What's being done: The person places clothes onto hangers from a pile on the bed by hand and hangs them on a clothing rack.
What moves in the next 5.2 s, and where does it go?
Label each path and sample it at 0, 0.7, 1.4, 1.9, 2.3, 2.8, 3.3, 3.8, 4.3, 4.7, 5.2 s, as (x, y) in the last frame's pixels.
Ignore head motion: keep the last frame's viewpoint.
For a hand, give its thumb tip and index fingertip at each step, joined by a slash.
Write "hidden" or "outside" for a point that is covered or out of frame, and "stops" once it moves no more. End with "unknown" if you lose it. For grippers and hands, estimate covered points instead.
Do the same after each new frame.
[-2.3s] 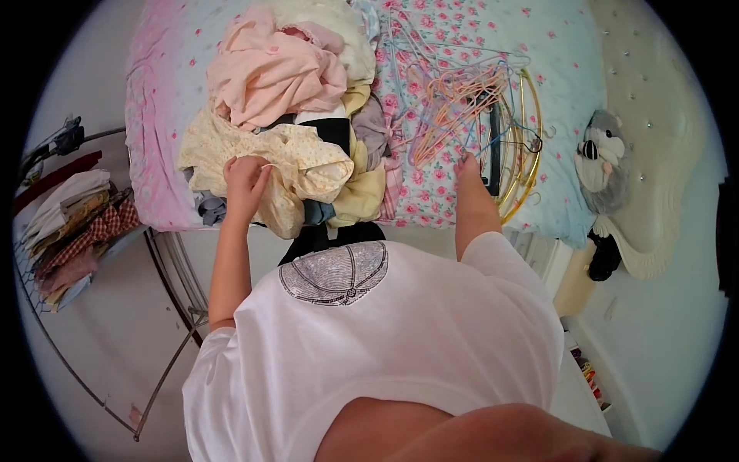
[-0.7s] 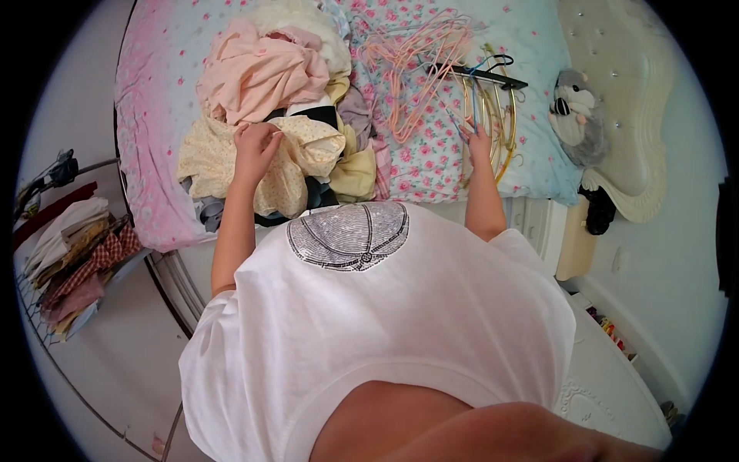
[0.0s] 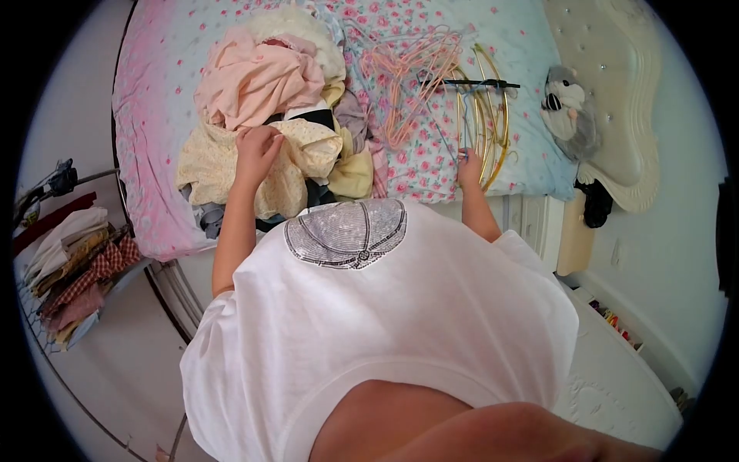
pale yellow floral dress: (277, 162) (277, 169) (282, 174) (276, 186) (262, 200) (224, 214) (200, 211) (199, 224) (192, 230) (188, 226) (183, 241)
blue wire hanger: (453, 113) (448, 105) (480, 130) (478, 128) (440, 115) (301, 126) (241, 170) (258, 183) (293, 153) (260, 163) (236, 164)
black clip hanger: (476, 84) (476, 85) (473, 121) stops
left hand: (282, 138)/(276, 137) (282, 143)/(276, 143) (286, 147)/(281, 145) (278, 163)/(272, 160) (261, 192)/(256, 192) (196, 198)/(192, 188) (152, 194)/(142, 180) (168, 197)/(173, 194) (169, 208)/(163, 206) (167, 216)/(164, 211) (177, 223)/(169, 219)
right hand: (463, 159)/(460, 150) (458, 128)/(453, 133) (480, 155)/(470, 159) (464, 165)/(476, 170) (428, 166)/(431, 164) (346, 210)/(344, 209) (283, 236)/(283, 229) (285, 216)/(297, 202) (301, 153)/(295, 157) (258, 158)/(265, 164) (205, 163)/(219, 171)

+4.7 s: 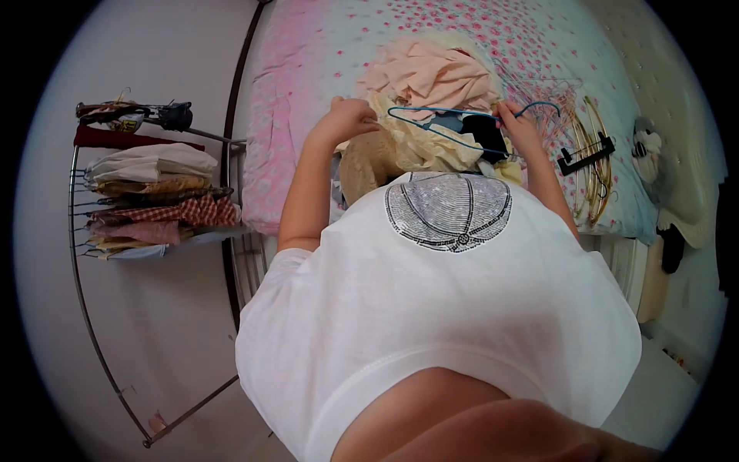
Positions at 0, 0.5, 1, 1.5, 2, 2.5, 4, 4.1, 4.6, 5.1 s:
pale yellow floral dress: (393, 148) (395, 150) (394, 130) (396, 119) (401, 117) (418, 120) (424, 131) (424, 130) (416, 140) (415, 143)
blue wire hanger: (468, 125) (450, 118) (439, 94) (442, 49) (429, 64) (436, 75) (417, 105) (418, 106) (426, 107) (424, 115)
left hand: (376, 129)/(369, 125) (403, 127)/(391, 123) (392, 87)/(393, 81) (386, 63)/(383, 57) (368, 78)/(367, 74) (366, 96)/(366, 92) (381, 114)/(379, 107) (391, 115)/(390, 108) (407, 115)/(406, 104) (411, 123)/(408, 112)
right hand: (498, 103)/(494, 114) (454, 90)/(457, 104) (447, 69)/(447, 73) (413, 107)/(411, 91) (478, 117)/(479, 112) (498, 91)/(531, 70) (505, 105)/(507, 99) (499, 105)/(500, 99) (466, 123)/(467, 109) (458, 122)/(459, 121)

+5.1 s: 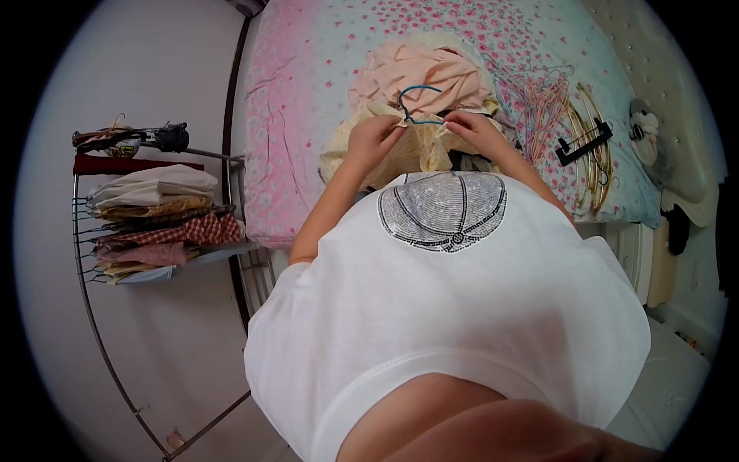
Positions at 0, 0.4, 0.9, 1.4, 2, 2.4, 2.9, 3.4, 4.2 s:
pale yellow floral dress: (406, 150) (407, 150) (407, 147) (412, 146) (410, 137) (409, 134) (402, 135) stops
blue wire hanger: (413, 121) (414, 120) (425, 108) (428, 102) (410, 89) (398, 87) (402, 86) (411, 85) (413, 85)
left hand: (401, 131)/(397, 120) (397, 128)/(394, 118) (379, 118)/(377, 110) (366, 121)/(363, 115) (346, 116)/(344, 110) (335, 116)/(334, 111) (336, 117)/(336, 112) (345, 113)/(344, 110) (343, 112)/(340, 107)
right hand: (448, 126)/(450, 124) (448, 124)/(452, 126) (460, 113)/(462, 114) (474, 109)/(474, 106) (494, 101)/(494, 90) (505, 101)/(503, 96) (491, 102)/(493, 81) (464, 108)/(460, 101) (479, 125)/(480, 118)

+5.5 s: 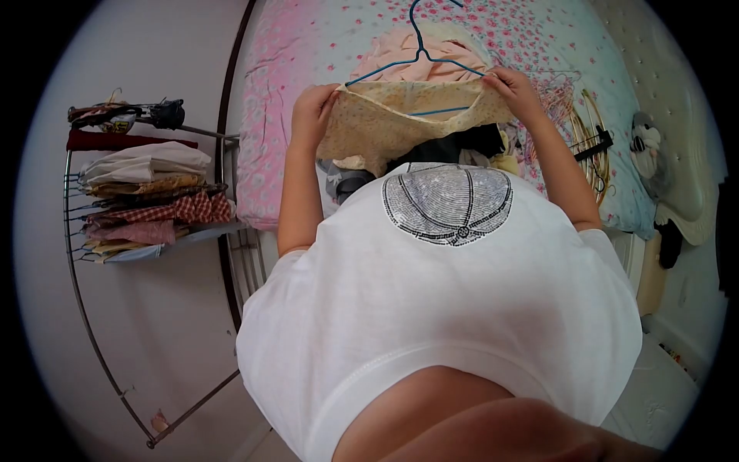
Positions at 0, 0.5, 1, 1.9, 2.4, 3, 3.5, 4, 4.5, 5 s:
pale yellow floral dress: (404, 125) (405, 114) (405, 109) (414, 105) (410, 105) (417, 85) (424, 61) (433, 75) (424, 92) (434, 125)
blue wire hanger: (420, 66) (442, 40) (440, 60) (431, 51) (449, 74) (438, 8) outside (493, 3) (457, 25) (445, 60)
left hand: (336, 94)/(338, 87) (317, 84)/(313, 76) (319, 70)/(322, 65) (335, 64)/(336, 66) (341, 63)/(341, 64) (340, 63)/(307, 48) (377, 90)/(376, 82) (347, 104)/(343, 97) (361, 118)/(353, 110) (367, 91)/(361, 84)
right hand: (484, 78)/(484, 78) (502, 65)/(501, 65) (499, 74)/(504, 82) (502, 57)/(507, 70) (487, 55)/(496, 61) (514, 51)/(516, 58) (541, 43)/(542, 59) (542, 57)/(548, 74) (519, 71)/(522, 80) (513, 88)/(517, 94)

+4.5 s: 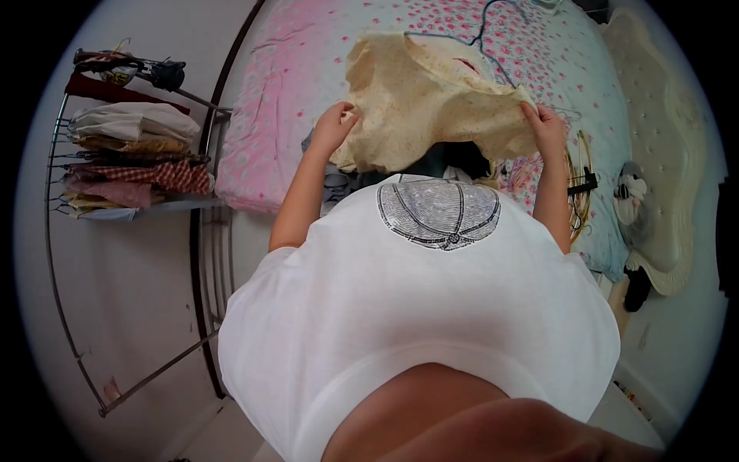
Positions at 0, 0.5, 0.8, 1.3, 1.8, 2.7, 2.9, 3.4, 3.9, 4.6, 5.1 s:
pale yellow floral dress: (425, 106) (427, 141) (425, 130) (413, 131) (412, 138) (416, 139) (411, 141) (415, 131) (411, 137) (411, 134) (419, 138)
blue wire hanger: (473, 49) (453, 80) (460, 68) (457, 67) (475, 84) (477, 80) (479, 82) (459, 69) (477, 77) (450, 70) (448, 77)
left hand: (357, 118)/(351, 109) (370, 95)/(367, 86) (369, 83)/(367, 82) (367, 84)/(365, 84) (386, 92)/(383, 89) (390, 90)/(387, 87) (393, 92)/(388, 87) (369, 84)/(364, 80) (392, 88)/(387, 84) (358, 89)/(354, 85) (352, 91)/(351, 87)
right hand: (522, 105)/(523, 114) (512, 120)/(515, 127) (503, 107)/(508, 95) (435, 123)/(435, 114) (428, 132)/(425, 117) (432, 133)/(432, 121) (434, 149)/(442, 143) (478, 130)/(482, 126) (429, 135)/(434, 129) (466, 126)/(470, 120) (506, 107)/(507, 97)

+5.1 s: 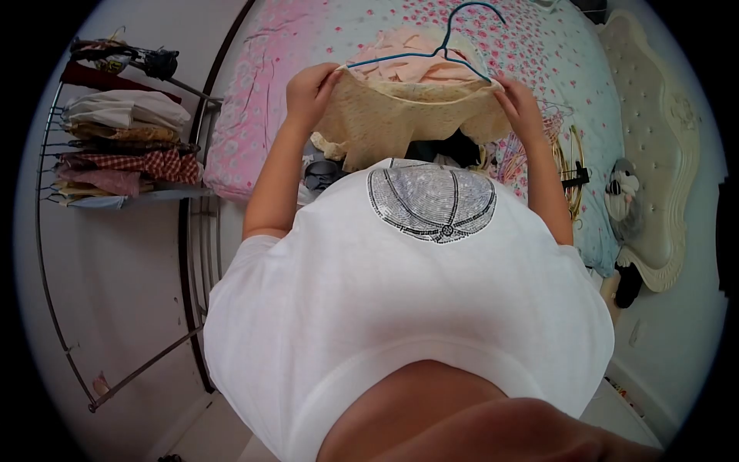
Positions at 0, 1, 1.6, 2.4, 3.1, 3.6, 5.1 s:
pale yellow floral dress: (406, 120) (359, 142) (181, 139) (156, 217) (127, 195) (128, 222) (135, 241)
blue wire hanger: (436, 60) (352, 138) (126, 154) (115, 209) (76, 157) (83, 190) (102, 229)
left hand: (340, 72)/(339, 68) (311, 182)/(308, 173) (160, 190)/(162, 183) (141, 258)/(135, 265) (155, 226)/(158, 219) (139, 249)/(133, 247) (134, 286)/(134, 286)
right hand: (495, 92)/(497, 82) (414, 115)/(413, 109) (192, 223)/(172, 189) (156, 164)/(149, 170) (117, 138)/(112, 142) (113, 177)/(107, 183) (127, 202)/(124, 208)

